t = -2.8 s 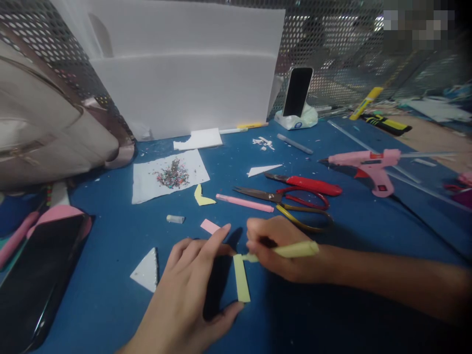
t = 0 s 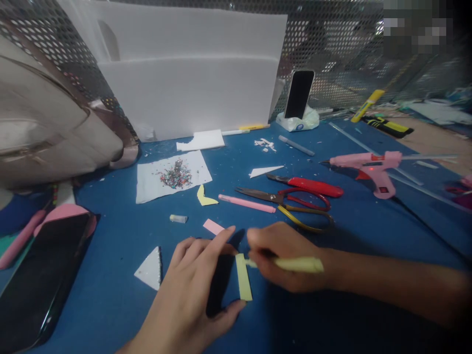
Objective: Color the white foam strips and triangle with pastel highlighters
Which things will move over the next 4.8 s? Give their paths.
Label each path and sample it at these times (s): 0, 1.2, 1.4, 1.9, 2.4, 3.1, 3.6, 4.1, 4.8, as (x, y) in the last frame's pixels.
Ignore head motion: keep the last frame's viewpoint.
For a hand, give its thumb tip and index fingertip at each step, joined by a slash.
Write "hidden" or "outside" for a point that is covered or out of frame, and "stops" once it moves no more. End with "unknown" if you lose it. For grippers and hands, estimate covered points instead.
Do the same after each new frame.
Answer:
yellow pastel highlighter: (288, 265) (286, 252) (286, 255) (287, 266) (284, 256) (285, 255) (287, 258) (290, 270) (290, 271)

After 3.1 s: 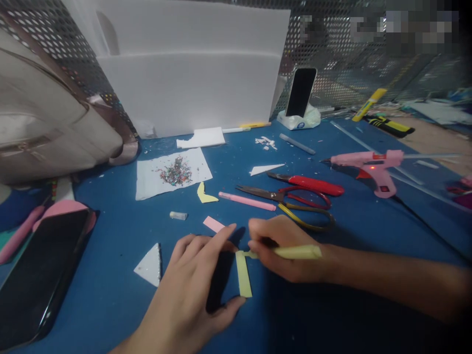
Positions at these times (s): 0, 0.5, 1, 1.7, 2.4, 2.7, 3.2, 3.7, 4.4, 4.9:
yellow pastel highlighter: (286, 253) (288, 256) (291, 267) (291, 268) (290, 272) (290, 270) (293, 237) (290, 234) (287, 229) (286, 231)
yellow foam strip: (243, 274) (243, 275) (244, 274) (244, 275) (244, 274) (244, 275) (223, 246) (205, 245) (201, 240) (205, 247)
left hand: (233, 285)/(234, 228) (232, 286)/(234, 228) (234, 286)/(234, 228) (233, 285)/(234, 228) (233, 286)/(234, 230) (233, 284)/(234, 228) (216, 257)/(205, 199) (203, 251)/(192, 200) (204, 243)/(198, 202) (189, 234)/(202, 207)
right hand: (252, 252)/(270, 255) (253, 254)/(271, 257) (253, 260)/(273, 263) (254, 256)/(273, 259) (253, 270)/(270, 269) (251, 265)/(269, 266) (262, 223)/(275, 240) (257, 221)/(271, 234) (254, 218)/(266, 230) (253, 221)/(268, 232)

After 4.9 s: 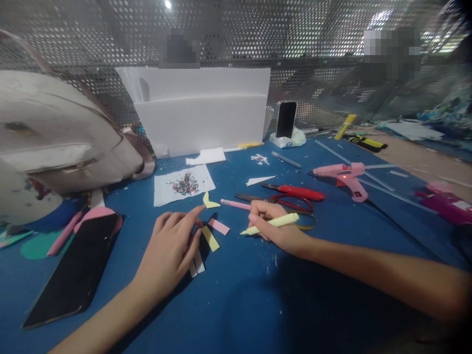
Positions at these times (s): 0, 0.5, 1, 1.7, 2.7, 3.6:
yellow pastel highlighter: (271, 224) (272, 225) (272, 225) (272, 229) (267, 252) (278, 289)
clear cap of yellow highlighter: (188, 218) (188, 218) (188, 217) (187, 216) (215, 257) (233, 298)
left hand: (198, 229)/(208, 208) (178, 220)/(193, 204) (185, 222)/(192, 219) (184, 220)/(193, 216) (218, 262)/(215, 256) (239, 305)/(232, 313)
right hand: (247, 217)/(258, 226) (247, 219)/(258, 227) (248, 219)/(258, 228) (248, 222)/(257, 231) (246, 256)/(240, 256) (254, 305)/(261, 322)

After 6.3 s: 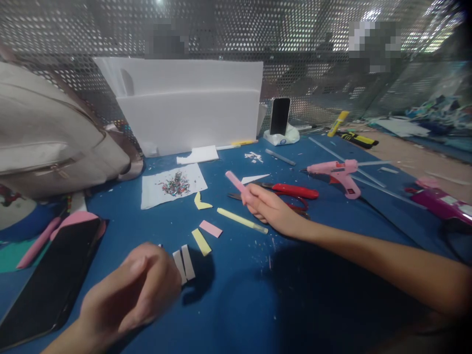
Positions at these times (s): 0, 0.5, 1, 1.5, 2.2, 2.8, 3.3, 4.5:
pink pastel highlighter: (243, 189) (239, 196) (248, 193) (247, 195) (247, 200) (249, 198) (250, 197) (262, 179)
clear cap of pink highlighter: (231, 177) (224, 187) (244, 174) (234, 181) (240, 198) (244, 209) stops
white foam strip: (187, 263) (187, 263) (187, 263) (187, 263) (187, 263) (187, 263) (187, 263) (229, 301)
right hand: (244, 196)/(246, 205) (242, 201)/(246, 211) (245, 198)/(245, 206) (245, 195)/(240, 203) (244, 201)/(240, 207) (239, 211)/(242, 207) (258, 203)/(242, 191) (260, 191)/(240, 199)

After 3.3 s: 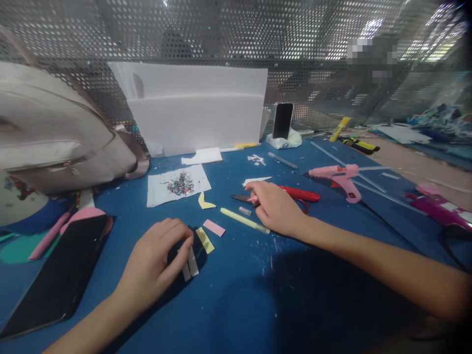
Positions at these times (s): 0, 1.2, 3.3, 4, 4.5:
pink pastel highlighter: (253, 198) (265, 180) (255, 253) (259, 253) (260, 253)
white foam strip: (192, 263) (233, 295) (233, 274) (235, 274) (236, 274)
left hand: (192, 240)/(191, 246) (254, 333)/(243, 270) (226, 315)/(239, 309) (226, 317)/(238, 304) (221, 302)/(240, 294)
right hand: (261, 204)/(246, 192) (264, 192)/(244, 199) (237, 263)/(228, 259) (238, 274)/(238, 266) (239, 273)/(241, 266)

